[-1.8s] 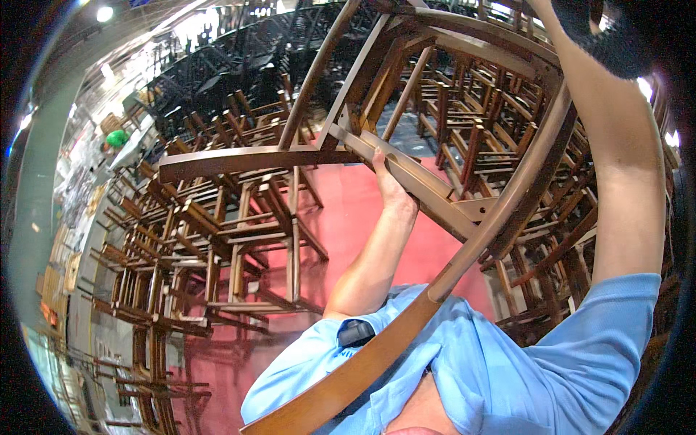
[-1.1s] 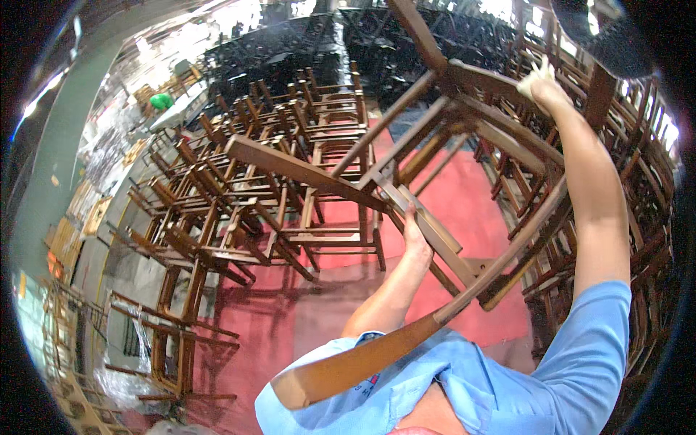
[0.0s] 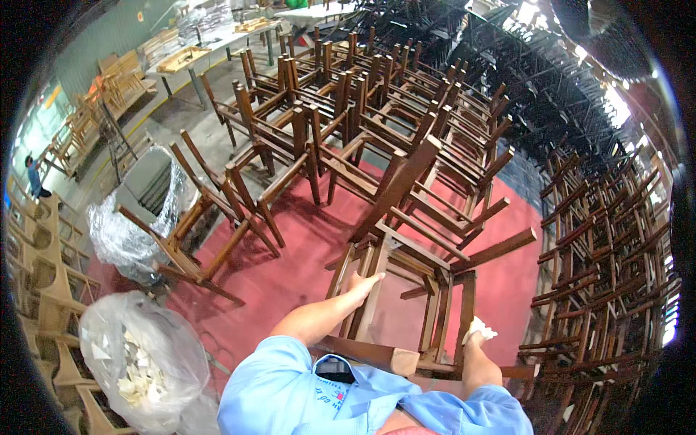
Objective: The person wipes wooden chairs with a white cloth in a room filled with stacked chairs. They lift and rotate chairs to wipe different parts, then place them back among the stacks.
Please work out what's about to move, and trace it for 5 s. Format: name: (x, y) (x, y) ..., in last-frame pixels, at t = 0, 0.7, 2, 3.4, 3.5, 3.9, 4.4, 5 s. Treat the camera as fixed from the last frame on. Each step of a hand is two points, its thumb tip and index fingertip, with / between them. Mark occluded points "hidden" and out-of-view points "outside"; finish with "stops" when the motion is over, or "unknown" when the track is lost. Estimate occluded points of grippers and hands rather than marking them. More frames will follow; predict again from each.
dark brown wooden chair frame: (408, 299) (337, 259) (330, 263) (327, 237) (323, 236) (336, 224) (336, 224) hidden
bunch of cream-white cloth pads: (478, 331) (414, 271) (392, 215) (386, 146) (389, 150) (335, 395) (285, 407) (380, 423)
left hand: (382, 276)/(363, 273) (322, 199)/(313, 198) (313, 183)/(304, 185) (314, 147)/(304, 147) (307, 152)/(299, 154) (323, 241)/(319, 243) (344, 308)/(343, 305) (418, 351)/(416, 346)
right hand: (485, 325)/(486, 321) (414, 267)/(410, 274) (388, 217)/(390, 224) (387, 154)/(392, 145) (390, 158)/(395, 150) (344, 381)/(347, 384) (284, 402)/(285, 403) (375, 428)/(371, 428)

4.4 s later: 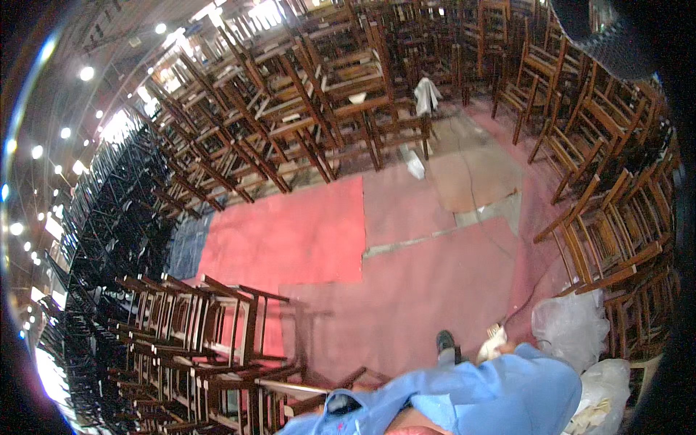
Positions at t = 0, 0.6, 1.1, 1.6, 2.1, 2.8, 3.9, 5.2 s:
dark brown wooden chair frame: (296, 100) (296, 100) (296, 100) (296, 100) (282, 99) (280, 99) (281, 99) (287, 106)
bunch of cream-white cloth pads: (492, 343) (451, 265) (392, 193) (291, 124) (297, 127) (294, 126) (315, 87) (324, 96)
left hand: (374, 369)/(372, 370) (371, 285)/(369, 289) (306, 225)/(307, 229) (279, 159)/(282, 164) (274, 121)/(282, 128) stops
right hand: (488, 348)/(488, 345) (457, 266)/(460, 267) (395, 192)/(393, 197) (296, 123)/(294, 126) (301, 123)/(306, 124) (298, 124)/(299, 126) (317, 80)/(323, 78) (325, 92)/(320, 96)

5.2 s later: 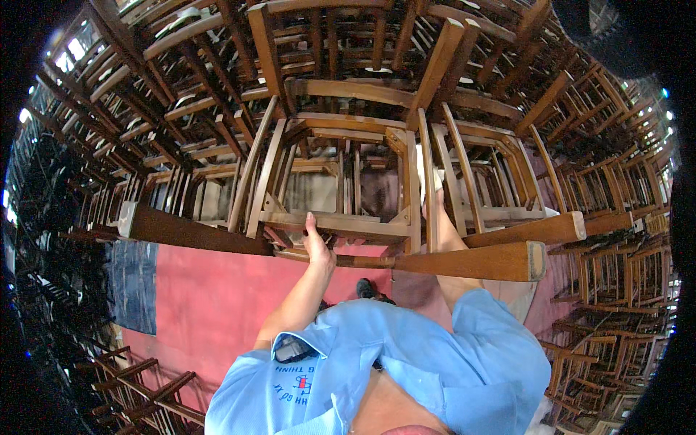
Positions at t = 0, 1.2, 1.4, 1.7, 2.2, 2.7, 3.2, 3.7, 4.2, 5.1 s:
dark brown wooden chair frame: (343, 179) (337, 173) (322, 179) (334, 185) (337, 185) (327, 179) (292, 241) (321, 384) outside outside
bunch of cream-white cloth pads: (427, 176) (422, 177) (441, 156) (363, 75) (381, 107) (368, 91) (336, 71) (334, 102) (354, 300) (443, 389)
left hand: (309, 216)/(317, 218) (299, 214)/(292, 224) (294, 218)/(291, 226) (301, 208)/(292, 220) (296, 211)/(289, 226) (293, 200)/(292, 209) (251, 269)/(262, 251) (266, 396)/(276, 370) outside outside
right hand: (434, 171)/(417, 169) (423, 179)/(413, 177) (449, 168)/(442, 154) (374, 78)/(379, 73) (384, 104)/(391, 98) (376, 76)/(384, 71) (335, 66)/(337, 62) (286, 124)/(308, 69) (342, 325)/(365, 244) (441, 396)/(446, 373)

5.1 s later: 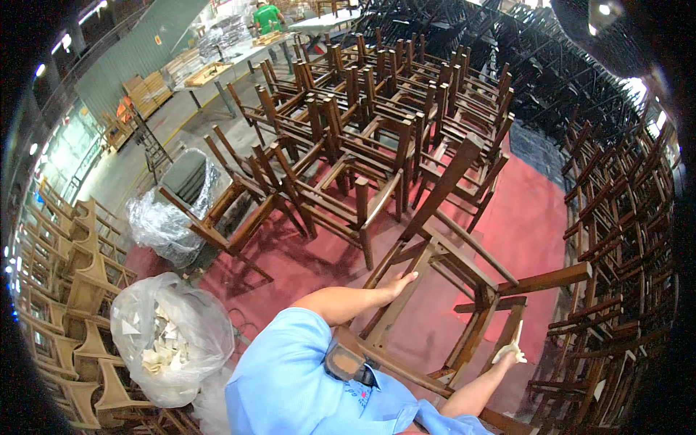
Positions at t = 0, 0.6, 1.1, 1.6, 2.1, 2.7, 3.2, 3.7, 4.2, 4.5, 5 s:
dark brown wooden chair frame: (435, 310) (345, 291) (313, 270) (314, 253) (298, 239) (316, 256) (316, 263) stops
bunch of cream-white cloth pads: (511, 348) (434, 319) (392, 308) (391, 305) (385, 294) (388, 296) (402, 338) (355, 431) outside outside (571, 422)
left hand: (419, 273)/(415, 272) (314, 258)/(312, 261) (292, 242)/(294, 247) (302, 227)/(305, 231) (291, 200)/(297, 199) (271, 192)/(275, 192) (275, 168)/(270, 160) (294, 172)/(292, 172) (432, 286)/(432, 283) (485, 323)/(482, 322) (578, 360)/(574, 359)
right hand: (520, 341)/(525, 356) (434, 314)/(435, 314) (392, 308)/(392, 312) (392, 304)/(393, 308) (386, 294)/(387, 299) (386, 296)/(385, 301) (386, 327)/(390, 329) (359, 425)/(361, 427) outside unknown

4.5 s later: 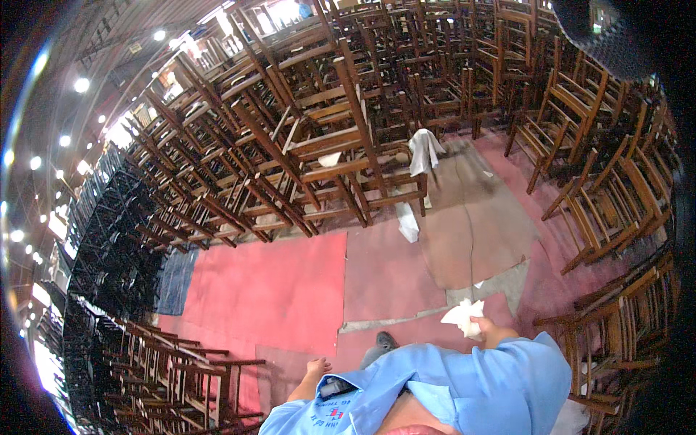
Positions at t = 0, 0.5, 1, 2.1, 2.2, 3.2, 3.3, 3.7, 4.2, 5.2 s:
dark brown wooden chair frame: (321, 128) (321, 128) (328, 119) (330, 140) (331, 139) (320, 113) (320, 113) hidden hidden hidden
bunch of cream-white cloth pads: (424, 282) (364, 192) (330, 173) (407, 237) (409, 252) (404, 308) (388, 318) (354, 298) (402, 275) (493, 199)
long white foam strip: (407, 222) (407, 222) (407, 222) (407, 222) (407, 222) (407, 222) (407, 222) (407, 222) (408, 233) (435, 210)
left hand: (322, 356)/(324, 357) (310, 235)/(312, 238) (298, 159)/(306, 162) (298, 161)/(313, 164) (298, 160)/(314, 163) (385, 251)/(384, 249) (385, 254)/(385, 253) (406, 239)/(414, 228) (411, 243)/(413, 242) (422, 208)/(417, 206)

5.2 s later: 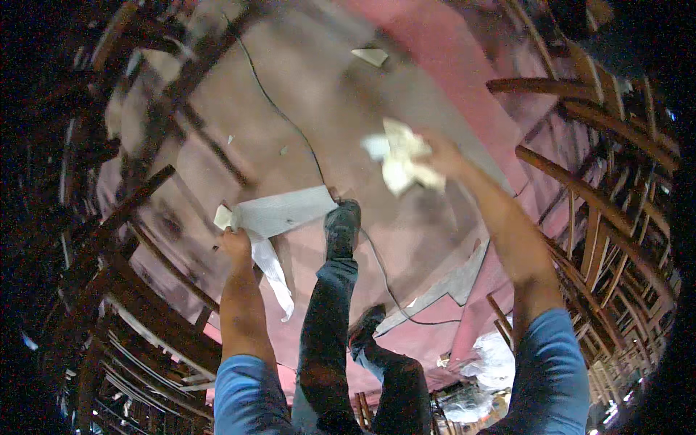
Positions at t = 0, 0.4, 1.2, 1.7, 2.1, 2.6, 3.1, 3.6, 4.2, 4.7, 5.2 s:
bunch of cream-white cloth pads: (405, 158) (380, 65) (501, 399) outside outside outside (483, 411) (479, 394) (517, 372) hidden hidden
long white foam strip: (266, 223) (277, 208) (511, 386) outside outside outside (484, 415) hidden hidden hidden hidden
cream foam pad: (225, 217) (241, 205) hidden hidden hidden hidden hidden hidden hidden hidden hidden
large clear plastic bag of foam scraps: (502, 367) (502, 367) (502, 367) (502, 367) (502, 367) (502, 367) (502, 367) (507, 365) (520, 379) (524, 375) (517, 371)
left hand: (241, 231)/(230, 230) (258, 214)/(250, 218) (481, 391)/(485, 375) outside outside/(464, 433) outside/(448, 434) (492, 397)/(487, 394) (524, 367)/(533, 359) (546, 378)/(548, 375) (551, 373)/(555, 366) (479, 382)/(480, 376)
right hand: (414, 161)/(413, 139) (380, 64)/(384, 52) (507, 406)/(503, 388) outside outside outside (478, 415)/(481, 411) (478, 397)/(477, 394) (515, 377)/(511, 373) (536, 367)/(533, 365) (502, 371)/(499, 370)

